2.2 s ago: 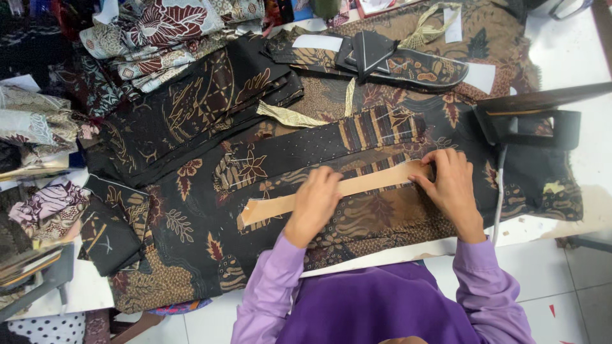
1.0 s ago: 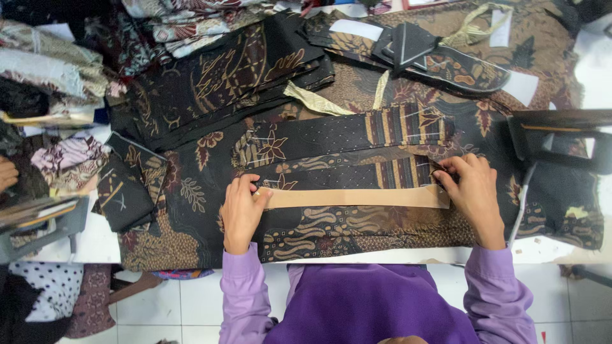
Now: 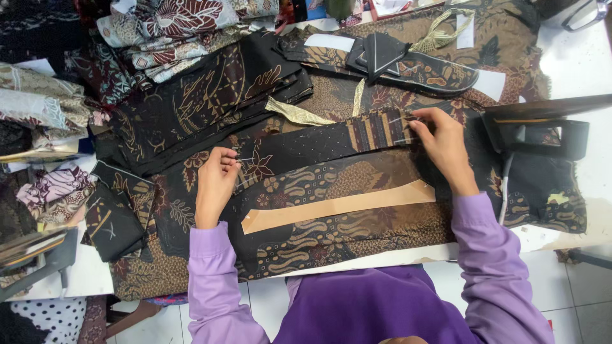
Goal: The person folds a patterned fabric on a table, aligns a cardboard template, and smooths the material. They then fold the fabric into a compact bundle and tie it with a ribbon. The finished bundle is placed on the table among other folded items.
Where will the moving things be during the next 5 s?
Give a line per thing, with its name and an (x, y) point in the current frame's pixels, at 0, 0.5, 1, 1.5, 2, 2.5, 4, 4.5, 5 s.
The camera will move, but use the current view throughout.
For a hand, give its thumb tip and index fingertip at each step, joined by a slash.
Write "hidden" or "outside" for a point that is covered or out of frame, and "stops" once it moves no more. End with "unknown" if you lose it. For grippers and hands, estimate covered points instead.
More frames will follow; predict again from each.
dark batik strip with striped end: (320, 145) (322, 144) (325, 141) (314, 136) (254, 141) (292, 125) (372, 21) (371, 12) (371, 12)
cream patterned fabric ribbon: (359, 97) (359, 97) (359, 97) (359, 97) (359, 97) (359, 97) (359, 97) (352, 59) (359, 56)
left hand: (237, 163)/(233, 154) (319, 165)/(303, 125) (334, 171)/(315, 126) (333, 164)/(293, 122) (233, 152)/(211, 112) (281, 122)/(274, 72) (349, 58)/(335, 42) (339, 89)/(338, 85) (355, 89)/(350, 89)
right hand: (414, 122)/(418, 112) (390, 131)/(403, 103) (388, 126)/(396, 105) (326, 116)/(325, 109) (337, 107)/(329, 97) (317, 138)/(309, 133) outside outside outside

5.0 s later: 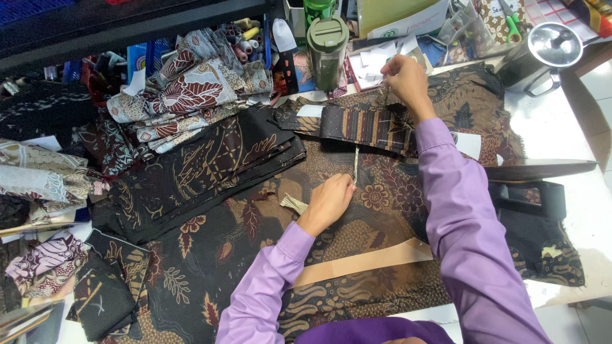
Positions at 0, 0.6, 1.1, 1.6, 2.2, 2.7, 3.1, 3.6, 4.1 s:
dark batik strip with striped end: (361, 127) (361, 127) (361, 127) (361, 127) (405, 137) (433, 86) (462, 84) (495, 82) (393, 130)
small folded black fabric with chalk lines: hidden hidden hidden hidden (358, 100) (375, 119) (378, 117) (381, 117) (324, 107)
cream patterned fabric ribbon: (356, 162) (361, 158) (363, 126) (343, 143) (320, 130) stops
left hand: (354, 186)/(349, 186) (352, 181)/(344, 185) (336, 111)/(341, 123) (330, 134)/(314, 138) (362, 105)/(345, 93) (370, 116)/(339, 105) (378, 124)/(352, 112) (382, 125)/(361, 118) (321, 112)/(312, 104)
right hand: (389, 79)/(387, 73) (395, 43)/(391, 35) (383, 62)/(371, 55) (394, 96)/(397, 74) (355, 124)/(364, 105) (430, 87)/(440, 87) (458, 80)/(473, 83) (505, 80)/(515, 68) (358, 126)/(355, 96)

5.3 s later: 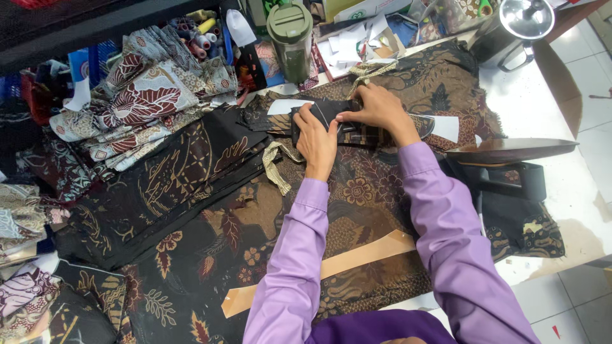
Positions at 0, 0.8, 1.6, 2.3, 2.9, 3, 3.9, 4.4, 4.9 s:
dark batik strip with striped end: (361, 133) (358, 129) (359, 125) (347, 121) (385, 212) (443, 272) (396, 266) (367, 266) (350, 254)
small folded black fabric with chalk lines: (325, 115) (323, 110) (343, 111) (334, 107) (354, 161) (389, 183) (394, 273) (364, 241) (343, 224)
stack of batik collar pieces with white interfacing: (368, 140) (368, 140) (368, 122) (343, 98) (341, 123) (378, 136) (396, 271) (371, 269) (354, 260)
cream patterned fabric ribbon: (274, 161) (274, 161) (338, 141) (350, 151) hidden hidden (469, 291) (426, 247) (321, 254)
left hand: (336, 118)/(307, 105) (331, 120)/(308, 119) (316, 136)/(315, 134) (309, 124)/(309, 124) (325, 166)/(306, 127) (355, 201)/(343, 158) (359, 210)/(363, 203) (346, 218)/(332, 205) (295, 233)/(296, 233)
right hand: (339, 119)/(358, 98) (336, 120)/(362, 106) (345, 115)/(355, 87) (337, 116)/(351, 85) (356, 174)/(373, 114) (399, 221)/(410, 132) (382, 204)/(380, 183) (358, 216)/(365, 188) (339, 215)/(360, 190)

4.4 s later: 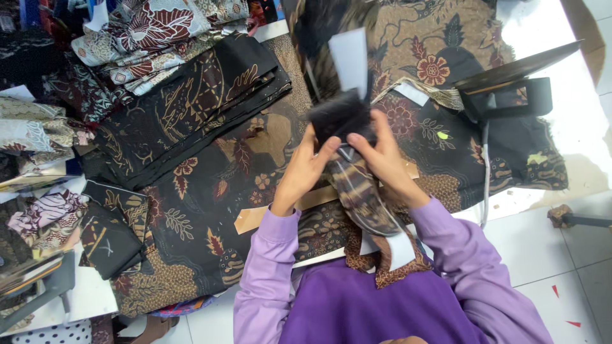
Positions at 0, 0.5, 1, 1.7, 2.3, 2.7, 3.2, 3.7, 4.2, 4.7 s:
dark batik strip with striped end: (352, 174) (338, 171) (343, 175) stops
small folded black fabric with chalk lines: (339, 117) (325, 122) (326, 126) (314, 117) stops
stack of batik collar pieces with white interfacing: (359, 186) (345, 184) stops
cream patterned fabric ribbon: (397, 86) (299, 152) (285, 169) (286, 166) (368, 112) (359, 127) (338, 120) (329, 115) (326, 116) (336, 114)
left hand: (338, 142)/(325, 132) (287, 159)/(289, 162) (260, 191)/(262, 191) (259, 191)/(256, 185) (353, 127)/(346, 122) (348, 124)/(349, 122) (345, 120)/(343, 129) (344, 127)/(343, 124) (343, 131)/(342, 129) (342, 125)/(346, 131)
right hand: (350, 138)/(359, 111) (333, 144)/(357, 120) (342, 134)/(362, 107) (377, 130)/(390, 120) (375, 89)/(367, 111) (367, 139)/(374, 124) (359, 122)/(357, 116) (344, 136)/(346, 118) (343, 135)/(346, 124) (347, 126)/(348, 124)

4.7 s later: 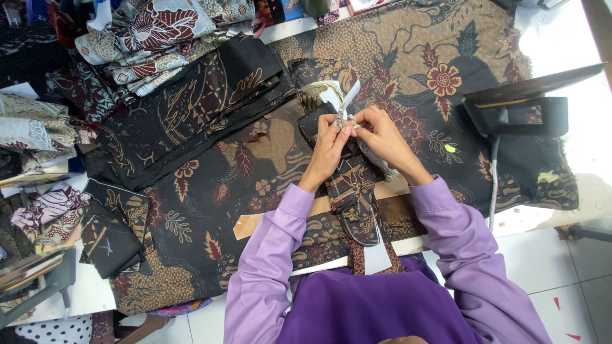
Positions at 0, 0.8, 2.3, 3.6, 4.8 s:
cream patterned fabric ribbon: (342, 117) (351, 120) (343, 124) (343, 120) (360, 107)
left hand: (348, 128)/(352, 134) (343, 123)/(349, 126) (323, 151)/(334, 149) (310, 150)/(321, 153) (353, 137)/(353, 135)
right hand: (353, 129)/(354, 127) (379, 90)/(394, 69) (377, 90)/(368, 101) (381, 82)/(378, 103) (374, 57)/(367, 69)

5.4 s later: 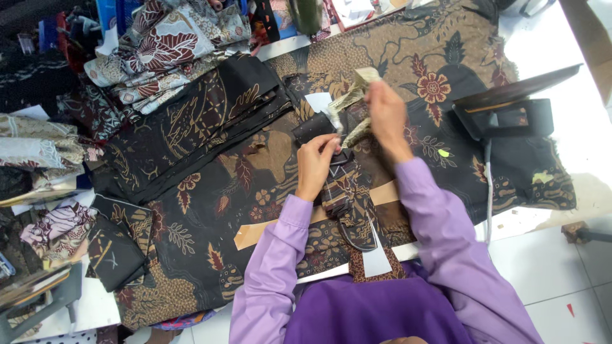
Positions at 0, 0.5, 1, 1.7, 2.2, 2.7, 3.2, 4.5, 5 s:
cream patterned fabric ribbon: (349, 100) (340, 99) (339, 106) (343, 110) (351, 118) (347, 117) (339, 110) (341, 123) (342, 123)
left hand: (336, 139)/(338, 135) (343, 143)/(341, 150) (342, 138)/(340, 148) (339, 135)/(336, 136) (338, 156)/(340, 153) (344, 158)/(339, 154) (346, 161)/(336, 153) (345, 165)/(338, 163) (345, 167)/(337, 160)
right hand: (376, 83)/(369, 95) (325, 121)/(331, 116) (349, 149)/(345, 133) (348, 152)/(345, 142) (355, 152)/(353, 152) (353, 144)/(353, 145) (347, 111)/(357, 118) (337, 104)/(350, 114) (340, 103)/(352, 112)

